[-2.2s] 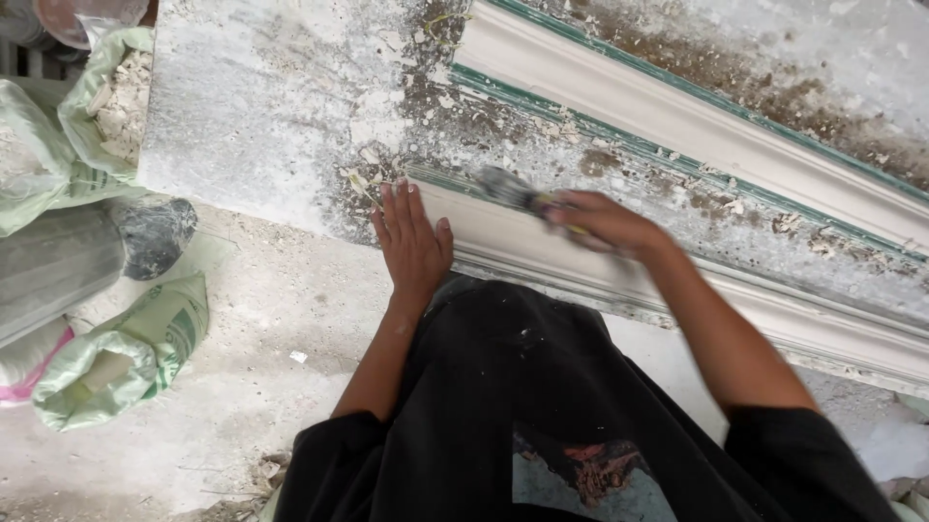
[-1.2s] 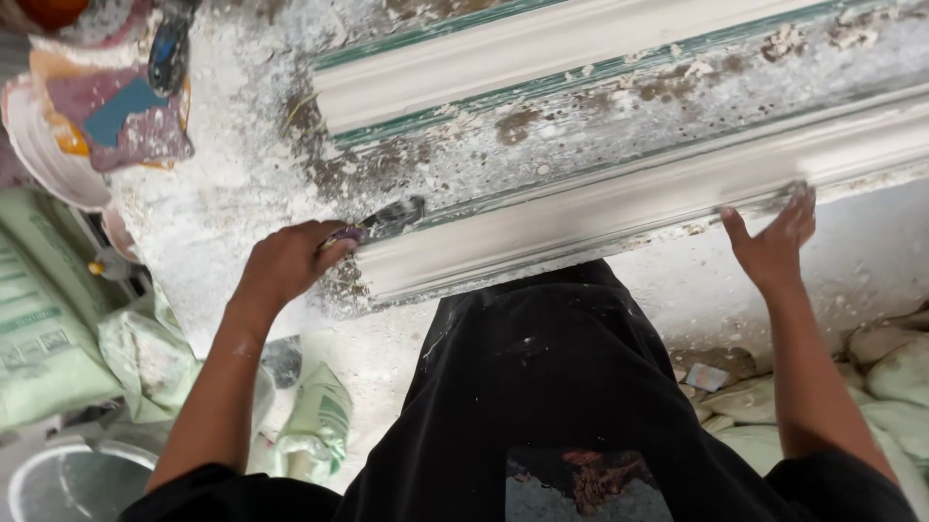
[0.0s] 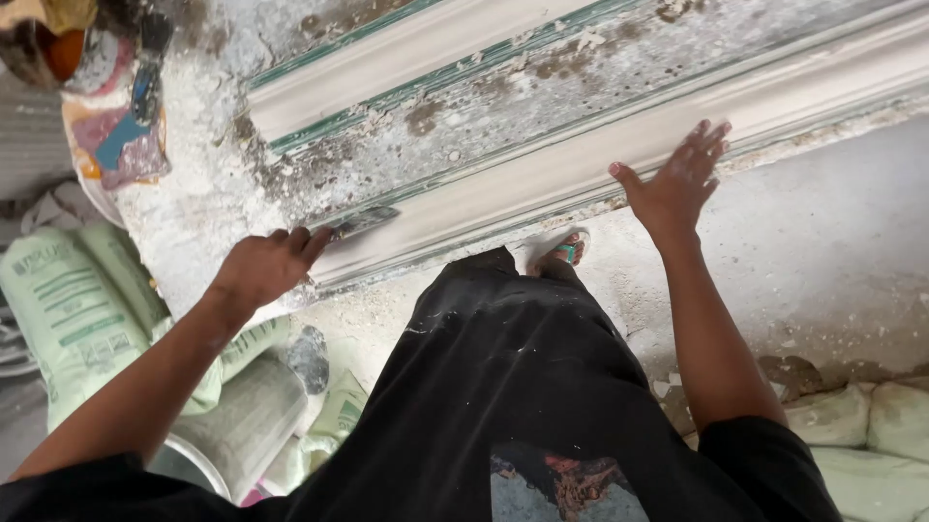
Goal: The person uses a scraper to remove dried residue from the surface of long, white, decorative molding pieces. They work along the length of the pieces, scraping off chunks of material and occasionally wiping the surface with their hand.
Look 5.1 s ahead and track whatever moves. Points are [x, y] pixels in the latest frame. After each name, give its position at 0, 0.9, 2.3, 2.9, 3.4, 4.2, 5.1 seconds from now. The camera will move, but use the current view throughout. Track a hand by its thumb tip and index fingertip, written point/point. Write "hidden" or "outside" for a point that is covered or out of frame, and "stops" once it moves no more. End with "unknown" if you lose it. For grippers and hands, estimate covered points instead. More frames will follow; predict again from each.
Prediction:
metal scraper with purple handle: [337, 231] [484, 183] [526, 180] [542, 184] [543, 199] [566, 184] [566, 192]
left hand: [300, 249]/[338, 218] [476, 201]/[465, 194] [518, 194]/[504, 184] [513, 202]/[523, 181] [505, 225]/[522, 201] [532, 204]/[549, 184] [532, 209]/[543, 190]
right hand: [606, 166]/[711, 124] [620, 178]/[712, 133] [631, 187]/[713, 139] [636, 183]/[711, 138] [635, 183]/[707, 136] [630, 184]/[703, 137] [628, 189]/[708, 146]

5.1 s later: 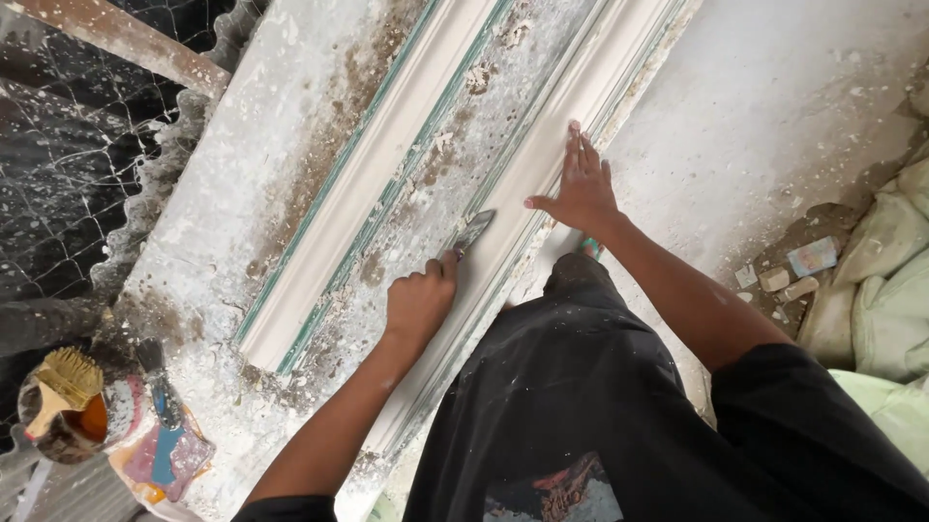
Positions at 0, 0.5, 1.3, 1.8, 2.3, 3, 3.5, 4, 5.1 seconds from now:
metal scraper with purple handle: [462, 245] [615, 106] [557, 139] [404, 278] [657, 52] outside [675, 112] [675, 118] [649, 128]
left hand: [440, 275]/[443, 253] [602, 134]/[600, 128] [554, 155]/[544, 158] [402, 295]/[399, 280] [645, 73]/[633, 77] outside [656, 140]/[678, 97] [635, 151]/[679, 109] [649, 144]/[627, 137]
right hand: [525, 205]/[575, 131] [565, 252]/[593, 184] [669, 110]/[751, 17] [675, 105]/[759, 8] [685, 106]/[763, 7] [711, 143]/[748, 57] outside outside [888, 14]/outside

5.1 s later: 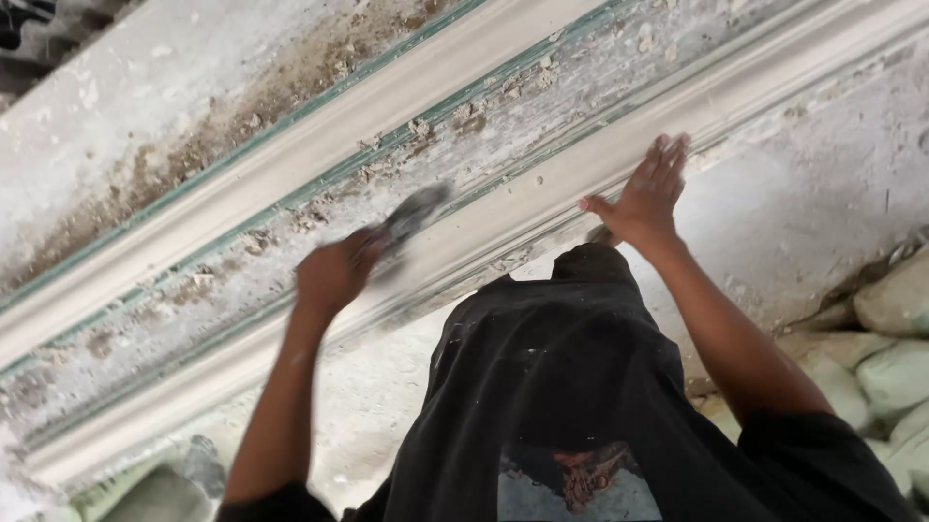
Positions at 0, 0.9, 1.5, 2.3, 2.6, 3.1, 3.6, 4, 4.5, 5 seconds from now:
metal scraper with purple handle: [392, 232] [241, 331] [571, 171] [676, 155] [467, 245] [622, 143] [335, 323] [609, 195] [528, 245] [542, 225]
left hand: [383, 246]/[377, 233] [238, 346]/[228, 338] [556, 189]/[552, 191] [651, 184]/[658, 168] [452, 270]/[455, 242] [589, 154]/[597, 146] [322, 350]/[329, 323] [580, 213]/[580, 211] [500, 264]/[525, 240] [533, 241]/[532, 230]
right hand: [577, 202]/[665, 139] [604, 202]/[684, 141] [631, 205]/[712, 147] [648, 206]/[727, 144] [654, 204]/[738, 140] [570, 251]/[626, 192] [618, 225]/[706, 164] [623, 233]/[709, 177] [635, 227]/[723, 176] [643, 229]/[733, 175]

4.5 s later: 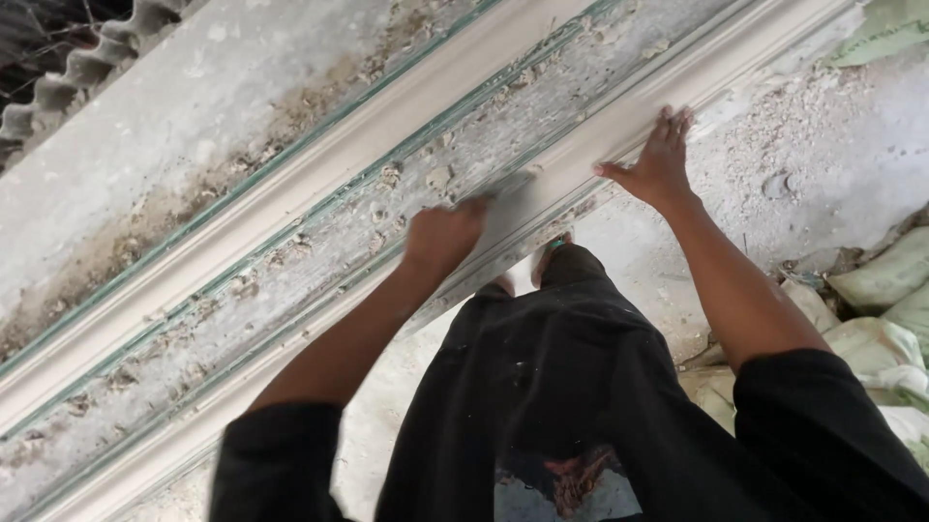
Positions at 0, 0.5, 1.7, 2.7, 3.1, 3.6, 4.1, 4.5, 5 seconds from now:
metal scraper with purple handle: [491, 196] [501, 175] [542, 182] [599, 158] [528, 193] [603, 146] [614, 136] [639, 131] [641, 128]
left hand: [465, 219]/[487, 192] [495, 190]/[493, 182] [523, 199]/[524, 186] [569, 188]/[578, 164] [525, 206]/[515, 198] [593, 164]/[580, 156] [614, 148]/[593, 142] [640, 143]/[615, 144] [639, 148]/[626, 127]
right hand: [594, 171]/[670, 109] [602, 168]/[678, 105] [720, 116]/[812, 43] [718, 116]/[807, 41] [723, 118]/[814, 42] [719, 120]/[804, 43] [712, 126]/[793, 50] [709, 132]/[784, 53] [711, 127]/[784, 47]

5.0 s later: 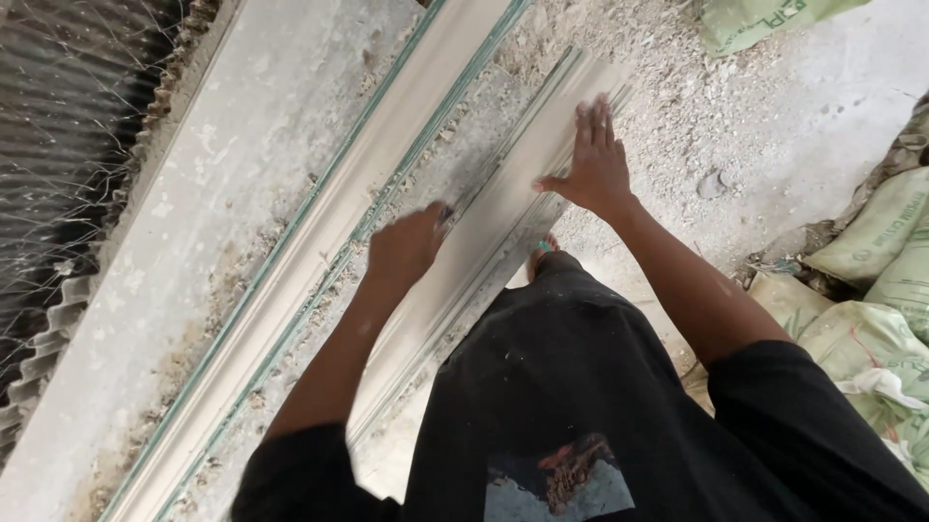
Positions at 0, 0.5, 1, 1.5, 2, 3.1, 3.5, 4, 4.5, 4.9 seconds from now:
metal scraper with purple handle: [451, 209] [436, 246] [457, 216] [475, 191] [536, 99] [322, 318] [456, 164] [499, 81] [505, 58] [403, 147]
left hand: [448, 230]/[441, 209] [410, 273]/[420, 248] [426, 255]/[436, 228] [452, 218]/[457, 197] [534, 117]/[527, 118] [317, 333]/[320, 319] [453, 177]/[448, 172] [482, 107]/[489, 98] [488, 86]/[500, 88] [392, 166]/[406, 156]
right hand: [534, 189]/[586, 105] [527, 188]/[583, 105] [527, 186]/[581, 106] [526, 191]/[580, 105] [526, 199]/[575, 108] [527, 191]/[588, 111] [530, 188]/[591, 105] [523, 202]/[562, 114] [524, 202]/[562, 113] [514, 191]/[557, 105]

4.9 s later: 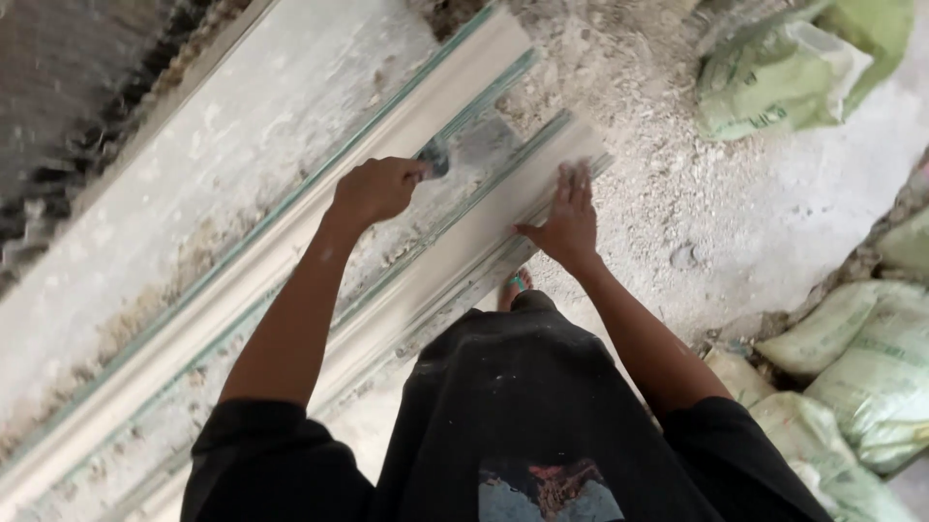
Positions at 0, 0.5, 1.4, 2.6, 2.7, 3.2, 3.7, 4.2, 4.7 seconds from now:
metal scraper with purple handle: [424, 165] [303, 440] outside outside outside outside outside outside outside
left hand: [410, 180]/[423, 174] [322, 464]/[302, 454] outside outside outside outside outside outside outside
right hand: [513, 230]/[567, 163] [421, 318]/[422, 308] outside outside outside outside outside outside outside

